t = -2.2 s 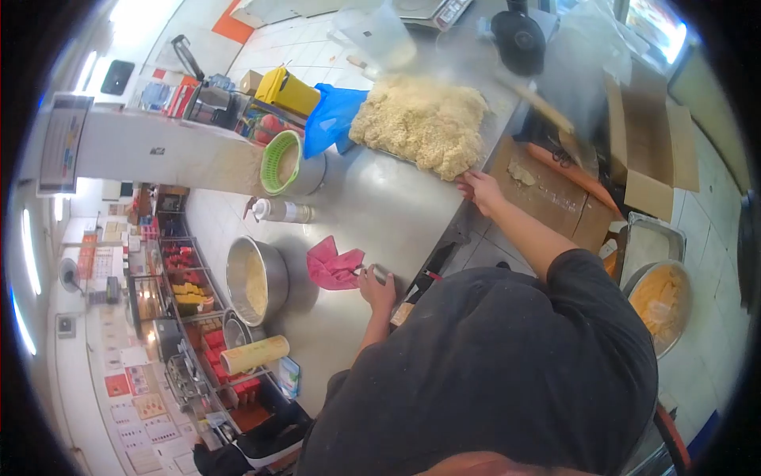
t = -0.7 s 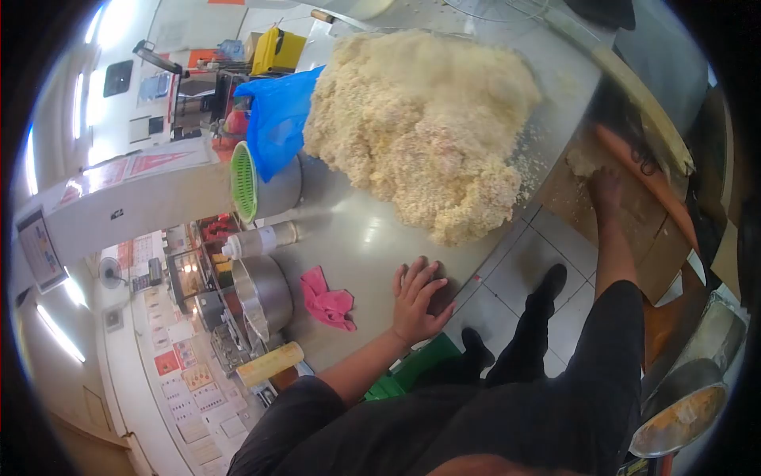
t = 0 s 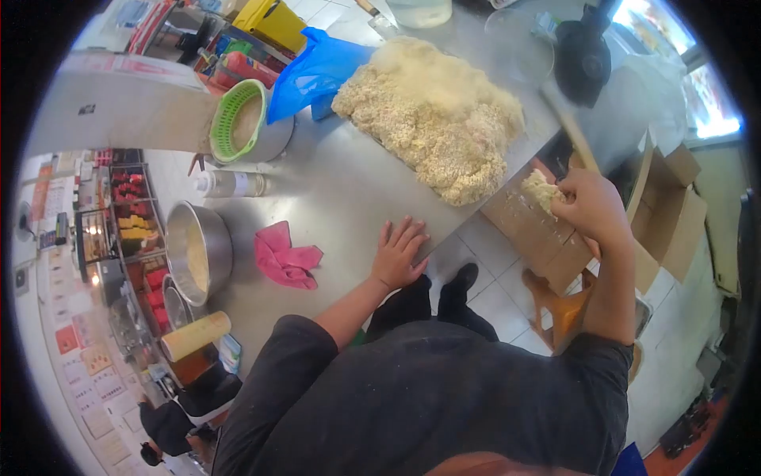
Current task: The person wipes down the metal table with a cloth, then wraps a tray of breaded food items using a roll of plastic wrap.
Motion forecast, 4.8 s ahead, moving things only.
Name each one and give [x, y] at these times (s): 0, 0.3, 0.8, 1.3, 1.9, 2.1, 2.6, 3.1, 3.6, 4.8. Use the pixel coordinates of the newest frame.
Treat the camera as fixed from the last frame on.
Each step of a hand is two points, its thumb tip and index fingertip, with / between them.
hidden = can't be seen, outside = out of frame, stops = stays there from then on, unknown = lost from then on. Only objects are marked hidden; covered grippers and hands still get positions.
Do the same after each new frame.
breaded food piece: [541, 190] [455, 176] [485, 142] [490, 173] [473, 188] [447, 199] [397, 143] [407, 102] [429, 83] [378, 86]
right hand: [560, 203]/[564, 192] [482, 171]/[487, 158] [506, 151]/[517, 140] [490, 188]/[504, 165] [498, 194]/[505, 183] [480, 198]/[482, 187] [441, 114]/[440, 96] [430, 67]/[430, 52] [446, 58]/[449, 49] [387, 69]/[390, 60]

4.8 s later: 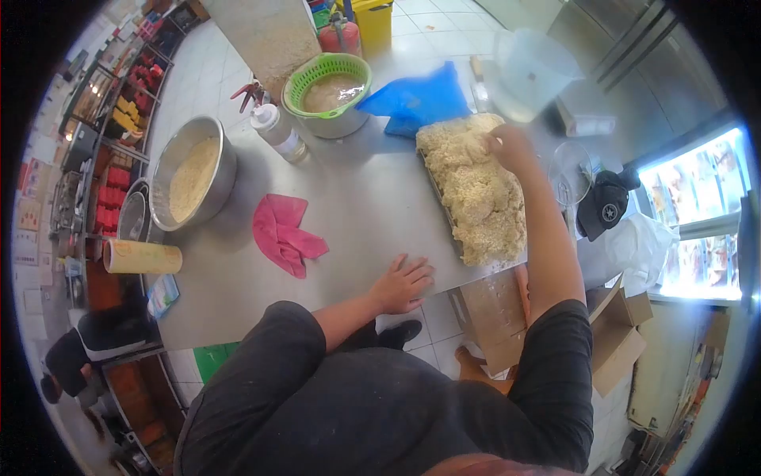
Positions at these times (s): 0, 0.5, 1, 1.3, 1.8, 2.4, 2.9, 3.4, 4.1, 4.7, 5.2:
tray of breaded food: [473, 190] [473, 190] [485, 188] [484, 190] [400, 231] [348, 258] stops
pink cloth: [285, 234] [285, 234] [285, 234] [285, 234] [285, 234] [283, 227] [265, 291] [244, 321] [219, 280] stops
roll of plastic wrap: [143, 257] [143, 257] [143, 257] [143, 257] [143, 257] [143, 257] [143, 257] [143, 257] [144, 253] [177, 287] [259, 310]
left hand: [422, 299]/[429, 283] [425, 299]/[429, 287] [449, 207]/[452, 212] [444, 209]/[447, 211] [345, 252]/[350, 253] [278, 256]/[271, 239] [241, 332]/[239, 328] [166, 343]/[167, 333] [120, 272]/[113, 275] [119, 323]/[120, 325] [178, 310]/[186, 296]
right hand: [489, 139]/[492, 133] [488, 316]/[496, 311] [469, 394]/[471, 392] [474, 395]/[475, 393] [477, 389]/[475, 390] [464, 368]/[464, 376] [397, 388]/[407, 395] [217, 346]/[196, 322] [213, 332]/[208, 306] [202, 298]/[202, 296] [292, 338]/[286, 336]

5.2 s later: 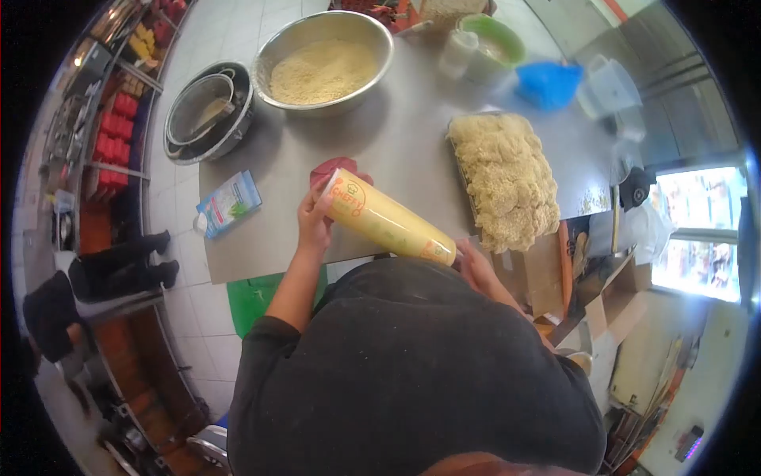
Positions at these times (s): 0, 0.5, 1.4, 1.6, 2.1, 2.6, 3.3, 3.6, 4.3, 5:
tray of breaded food: [504, 180] [504, 180] [501, 153] stops
roll of plastic wrap: [390, 219] [406, 211] [456, 235] [458, 235] [479, 220] [482, 234] [488, 242] [488, 245] [479, 237] [478, 235]
left hand: [328, 197]/[334, 182] [368, 162]/[374, 171] [424, 198]/[425, 195] [426, 204]/[428, 195] [452, 233]/[441, 218] [463, 247]/[449, 233] [473, 244]/[457, 235] [472, 230]/[460, 234] [450, 211]/[459, 220] [451, 213]/[450, 225]
right hand: [466, 239]/[442, 242] [485, 248]/[481, 238] [536, 211]/[530, 207] [547, 214]/[537, 214] [542, 233]/[539, 213] [547, 239]/[543, 225] [550, 237]/[551, 216] [555, 245]/[557, 218] [558, 239]/[557, 233] [563, 234]/[562, 233]

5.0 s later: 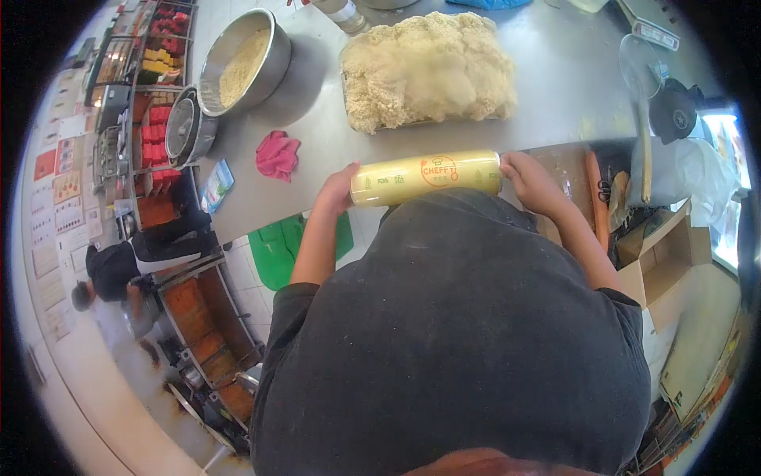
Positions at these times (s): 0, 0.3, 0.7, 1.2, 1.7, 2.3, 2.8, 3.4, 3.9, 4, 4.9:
roll of plastic wrap: [426, 177] [425, 174] [422, 173] [423, 169] [420, 167] [422, 158] [416, 155] [404, 161] [399, 178] [399, 179] [400, 185]
left hand: [358, 161]/[369, 173] [406, 167]/[396, 144] [468, 175]/[475, 163] [470, 169]/[472, 161] [480, 170]/[482, 162] [483, 154]/[484, 147] [471, 143]/[476, 132] [457, 172]/[451, 150] [406, 180]/[408, 165] [410, 181]/[409, 163] [391, 193]/[395, 168]
right hand: [505, 168]/[507, 166] [500, 165]/[499, 173] [504, 154]/[505, 145] [493, 173]/[494, 168] [508, 153]/[507, 142] [504, 161]/[502, 143] [488, 147]/[486, 144] [479, 155]/[474, 159] [475, 149]/[471, 153] [473, 146]/[469, 151] [451, 176]/[453, 173]

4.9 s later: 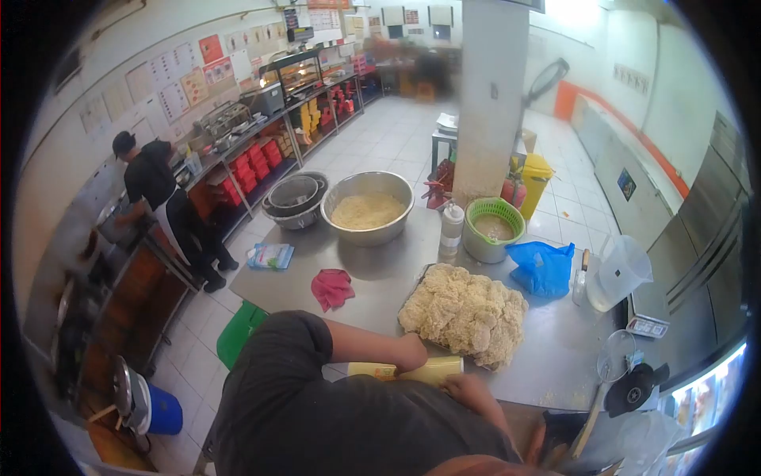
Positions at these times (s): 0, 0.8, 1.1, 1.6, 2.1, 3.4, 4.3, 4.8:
roll of plastic wrap: [407, 372] [418, 373] [425, 371] [430, 372] [440, 373] [432, 368] [417, 367] [405, 366]
left hand: [396, 373]/[408, 361] [394, 371]/[409, 358] [404, 368]/[410, 357] [402, 360]/[411, 348] [433, 376]/[449, 356] [422, 352]/[419, 355] [386, 362]/[399, 350] [371, 357]/[379, 348]
right hand: [444, 385]/[445, 385] [463, 399]/[465, 398] [470, 403]/[471, 402] [471, 406]/[468, 408] [476, 388]/[477, 386] [476, 369]/[469, 378] [459, 364]/[453, 375] [453, 364]/[450, 376]

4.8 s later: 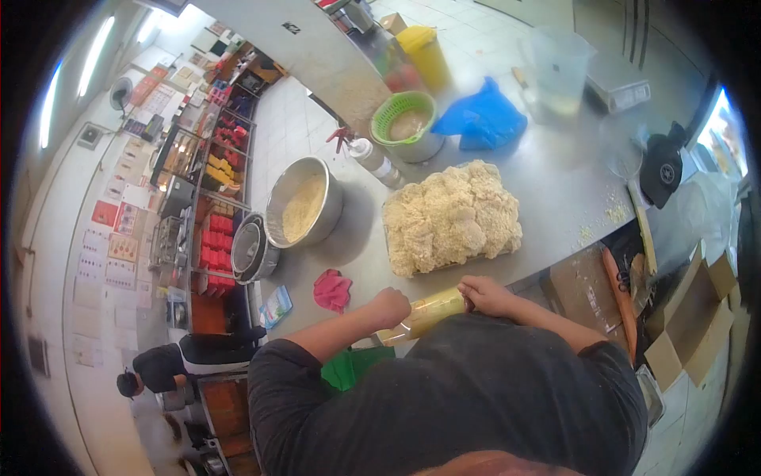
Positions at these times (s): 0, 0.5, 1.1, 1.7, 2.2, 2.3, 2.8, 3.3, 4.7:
roll of plastic wrap: [422, 317] [431, 309] [423, 302] [428, 306] [427, 308] [426, 305] [431, 303] [432, 307] [435, 302]
left hand: [393, 329]/[394, 316] [405, 322]/[399, 315] [375, 326]/[376, 314] [384, 326]/[380, 321] [383, 326]/[380, 321] [386, 317]/[388, 315] [397, 300]/[390, 306] [400, 311]/[384, 328] [370, 317]/[357, 316]
right hand: [459, 286]/[466, 296] [467, 275]/[472, 282] [448, 290]/[455, 295] [460, 280]/[467, 291] [465, 280]/[469, 290] [469, 278]/[472, 290] [477, 269]/[479, 283] [476, 274]/[479, 288] [476, 284]/[483, 296]

